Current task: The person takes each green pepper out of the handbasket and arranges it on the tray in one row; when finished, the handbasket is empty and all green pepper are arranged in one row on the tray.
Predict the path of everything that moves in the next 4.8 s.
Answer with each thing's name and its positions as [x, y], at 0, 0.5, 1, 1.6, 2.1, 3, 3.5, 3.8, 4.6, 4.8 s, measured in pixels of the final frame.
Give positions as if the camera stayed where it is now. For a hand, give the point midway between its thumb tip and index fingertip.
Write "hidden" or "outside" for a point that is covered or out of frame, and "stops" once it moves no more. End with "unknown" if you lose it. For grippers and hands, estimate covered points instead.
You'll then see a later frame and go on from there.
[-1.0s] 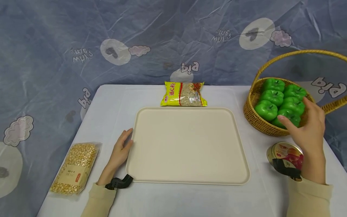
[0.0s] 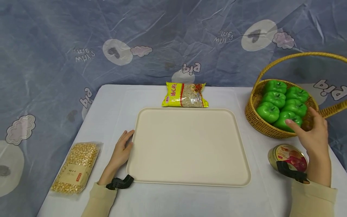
green bell pepper: [287, 121] [287, 121] [287, 121] [289, 121] [289, 121] [236, 111] [157, 113] [142, 118] [137, 123] [137, 123]
right hand: [305, 114] [301, 115] [299, 117] [296, 117] [295, 117] [237, 108] [158, 113] [142, 117] [140, 122] [140, 123]

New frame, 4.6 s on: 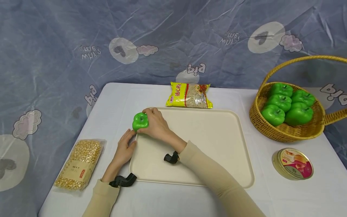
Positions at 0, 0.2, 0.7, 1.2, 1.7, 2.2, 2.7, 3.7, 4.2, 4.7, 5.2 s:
green bell pepper: [273, 115] [273, 115] [273, 115] [273, 115] [273, 115] [273, 115] [273, 115] [273, 115] [274, 114] [275, 115] [282, 113]
right hand: [144, 121] [144, 122] [144, 121] [177, 123] [249, 110] [297, 104] [293, 107] [286, 110] [284, 112] [284, 113] [292, 110]

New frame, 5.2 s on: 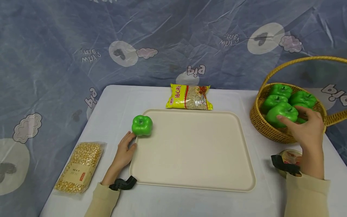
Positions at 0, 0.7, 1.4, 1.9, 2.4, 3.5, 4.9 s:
green bell pepper: [282, 115] [224, 110] [165, 123] [161, 125] stops
right hand: [293, 111] [230, 108] [168, 122] [164, 124] [163, 124] [215, 116] [318, 105]

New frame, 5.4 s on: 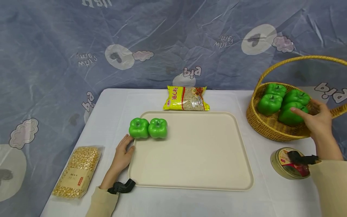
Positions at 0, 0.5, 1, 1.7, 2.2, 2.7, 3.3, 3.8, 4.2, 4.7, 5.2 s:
green bell pepper: [293, 114] [293, 114] [292, 113] [299, 111] [270, 109] [203, 119] [179, 126] [178, 127] stops
right hand: [309, 103] [306, 104] [306, 108] [313, 105] [278, 105] [205, 116] [180, 125] [179, 126] [178, 127] [185, 124] [227, 111]

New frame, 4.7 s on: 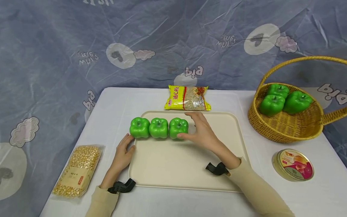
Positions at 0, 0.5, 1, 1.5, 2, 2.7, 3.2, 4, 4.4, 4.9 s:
green bell pepper: [272, 105] [272, 105] [272, 105] [272, 105] [272, 105] [272, 104] [274, 105] [277, 105] [243, 116] [206, 128]
right hand: [186, 124] [229, 111] [280, 99] [287, 96] [285, 98] [283, 100] [285, 99] [288, 102] [252, 113] [213, 125]

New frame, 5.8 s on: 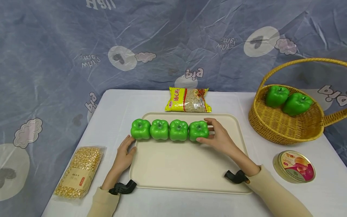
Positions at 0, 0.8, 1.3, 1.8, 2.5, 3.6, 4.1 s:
right hand: [205, 129] [262, 108] [318, 88] [326, 85] [320, 89] [311, 94] [307, 97]

